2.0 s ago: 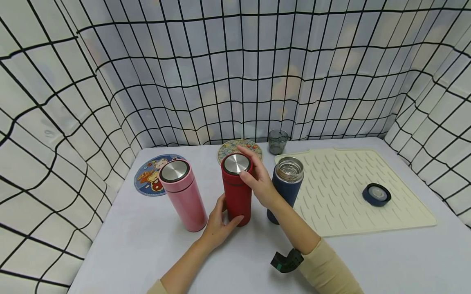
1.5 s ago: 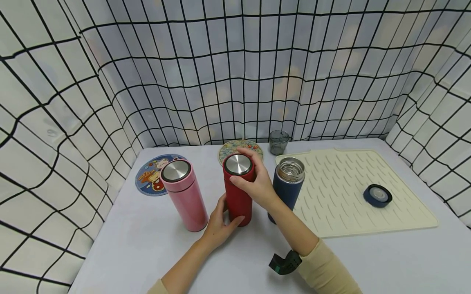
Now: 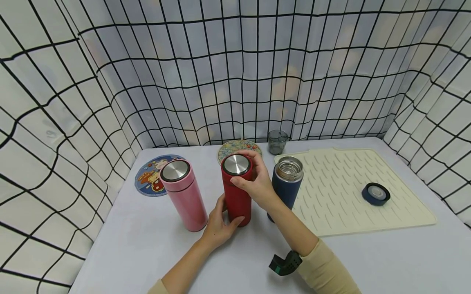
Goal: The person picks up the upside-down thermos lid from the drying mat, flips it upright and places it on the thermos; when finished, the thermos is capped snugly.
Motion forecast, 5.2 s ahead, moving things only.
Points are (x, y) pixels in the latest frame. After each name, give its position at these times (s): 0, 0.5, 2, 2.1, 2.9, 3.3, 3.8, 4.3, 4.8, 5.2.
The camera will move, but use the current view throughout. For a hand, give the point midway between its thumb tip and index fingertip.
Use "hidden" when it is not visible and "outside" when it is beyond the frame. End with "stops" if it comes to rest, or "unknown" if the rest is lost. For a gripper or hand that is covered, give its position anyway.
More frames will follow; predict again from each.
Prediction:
left hand: (229, 204) (229, 203) (245, 222) (251, 221) (271, 199) (268, 192) (267, 197) (269, 200) stops
right hand: (227, 164) (227, 163) (268, 211) (280, 211) (344, 188) (363, 185) (366, 187) (368, 192) (366, 192) (365, 188)

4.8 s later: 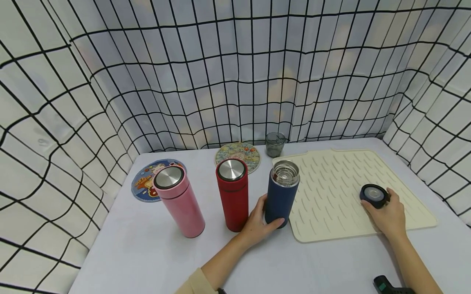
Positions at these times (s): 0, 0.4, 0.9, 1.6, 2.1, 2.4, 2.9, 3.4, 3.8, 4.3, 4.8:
navy blue thermos lid: (374, 196) (373, 193) (370, 184) (341, 173) (315, 167) (301, 166) (288, 167) stops
right hand: (366, 194) (364, 190) (358, 178) (332, 168) (306, 160) (293, 158) (277, 162) (271, 163) (276, 165) stops

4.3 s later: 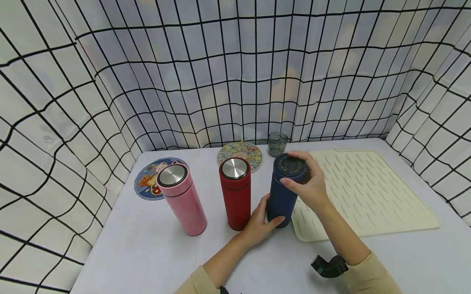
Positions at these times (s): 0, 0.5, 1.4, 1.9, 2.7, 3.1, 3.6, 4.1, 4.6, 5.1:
right hand: (276, 166) (278, 165) (278, 162) stops

